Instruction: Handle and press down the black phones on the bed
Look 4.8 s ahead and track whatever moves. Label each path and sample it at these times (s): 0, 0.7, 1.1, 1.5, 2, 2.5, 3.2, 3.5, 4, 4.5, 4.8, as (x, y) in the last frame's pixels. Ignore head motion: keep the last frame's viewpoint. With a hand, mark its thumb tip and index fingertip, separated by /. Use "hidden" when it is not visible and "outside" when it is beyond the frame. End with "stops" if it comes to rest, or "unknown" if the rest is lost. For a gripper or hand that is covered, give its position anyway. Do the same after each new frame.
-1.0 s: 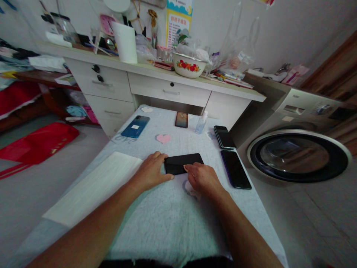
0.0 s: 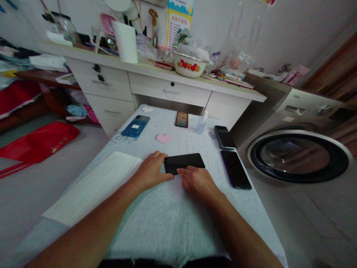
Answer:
small peach wiping cloth: (179, 172) (191, 164) (178, 169) (187, 169) (203, 164) (201, 158) (200, 155) (200, 159) (186, 164) (180, 170) (192, 168)
right hand: (184, 177)/(177, 173) (194, 167)/(190, 163) (183, 175)/(178, 169) (192, 173)/(185, 167) (205, 165)/(202, 164) (203, 159)/(200, 158) (201, 155)/(198, 153) (202, 160)/(198, 158) (189, 172)/(185, 163) (187, 178)/(179, 169) (199, 176)/(192, 166)

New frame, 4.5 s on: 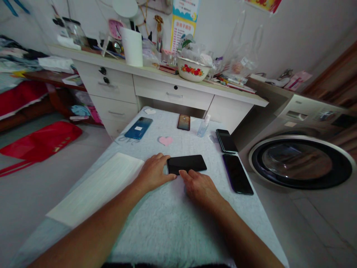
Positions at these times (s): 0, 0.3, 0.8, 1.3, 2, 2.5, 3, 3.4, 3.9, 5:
small peach wiping cloth: (181, 173) (194, 171) (205, 166) (202, 158) (196, 156) (195, 158) (201, 157) (195, 162) (187, 170) (198, 156)
right hand: (188, 181)/(181, 172) (201, 179)/(194, 169) (207, 170)/(205, 166) (203, 159)/(202, 162) (200, 159)/(196, 157) (199, 161)/(193, 157) (203, 160)/(200, 158) (197, 166)/(193, 161) (191, 174)/(185, 170) (198, 157)/(198, 161)

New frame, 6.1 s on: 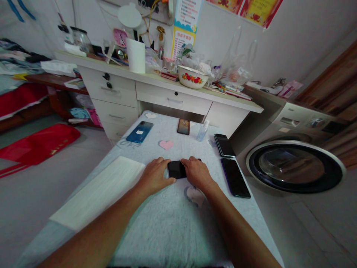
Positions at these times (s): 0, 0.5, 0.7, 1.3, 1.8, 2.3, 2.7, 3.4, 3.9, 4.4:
small peach wiping cloth: (182, 162) (190, 161) (195, 160) (199, 160) (191, 160) (186, 161) (184, 161) (187, 160) (183, 161) (181, 160)
right hand: (186, 165)/(181, 162) (194, 163)/(189, 163) (197, 162)/(193, 161) (201, 160)/(198, 161) (194, 162)/(191, 163) (189, 163)/(186, 164) (186, 163)/(183, 163) (189, 162)/(187, 163) (184, 163)/(183, 165) (182, 163)/(181, 165)

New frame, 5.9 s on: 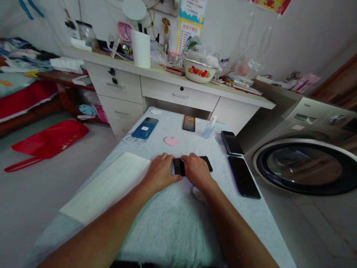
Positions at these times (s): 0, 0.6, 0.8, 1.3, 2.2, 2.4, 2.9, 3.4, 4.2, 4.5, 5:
small peach wiping cloth: (182, 159) (183, 159) (181, 158) (176, 160) (175, 159) (174, 159) (173, 161) (174, 161) (175, 162) (176, 167) (177, 170)
left hand: (179, 177)/(176, 163) (179, 177)/(175, 158) (180, 177)/(175, 157) (179, 176)/(175, 154) (179, 176)/(174, 152) (179, 176)/(174, 152) (179, 176)/(173, 151) (178, 177)/(173, 155) stops
right hand: (185, 160)/(182, 161) (184, 159)/(182, 161) (184, 161)/(181, 161) (181, 163)/(176, 162) (180, 163)/(175, 161) (179, 163)/(173, 161) (179, 165)/(171, 161) (181, 165)/(173, 162) (180, 165)/(173, 162) (180, 168)/(172, 168) (182, 170)/(173, 171)

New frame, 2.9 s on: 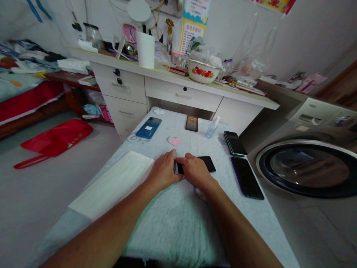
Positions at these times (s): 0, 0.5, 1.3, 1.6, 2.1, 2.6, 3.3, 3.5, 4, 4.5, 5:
small peach wiping cloth: (176, 160) (178, 160) (178, 162) (179, 166) (180, 169) (182, 162) (183, 173) (184, 169) (186, 165) (183, 169) (187, 162)
right hand: (183, 164)/(175, 160) (184, 164)/(176, 161) (184, 165)/(176, 162) (184, 168)/(176, 167) (185, 169)/(177, 170) (185, 163)/(180, 163) (189, 174)/(179, 175) (188, 170)/(180, 169) (187, 167)/(184, 166) (186, 172)/(180, 168) (189, 167)/(185, 159)

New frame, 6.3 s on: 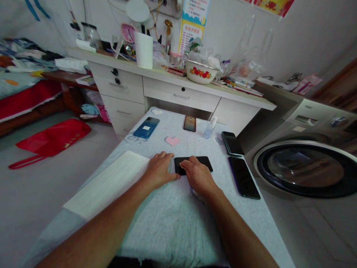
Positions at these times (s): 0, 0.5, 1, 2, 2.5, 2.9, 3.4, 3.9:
small peach wiping cloth: (183, 165) (183, 164) (180, 165) (179, 163) (188, 159) (179, 159) (176, 165) (177, 175)
right hand: (184, 167)/(180, 166) (185, 166)/(181, 166) (182, 169)/(178, 167) (181, 169)/(176, 163) (192, 163)/(186, 159) (182, 165)/(177, 160) (179, 169)/(174, 169) (182, 176)/(176, 181)

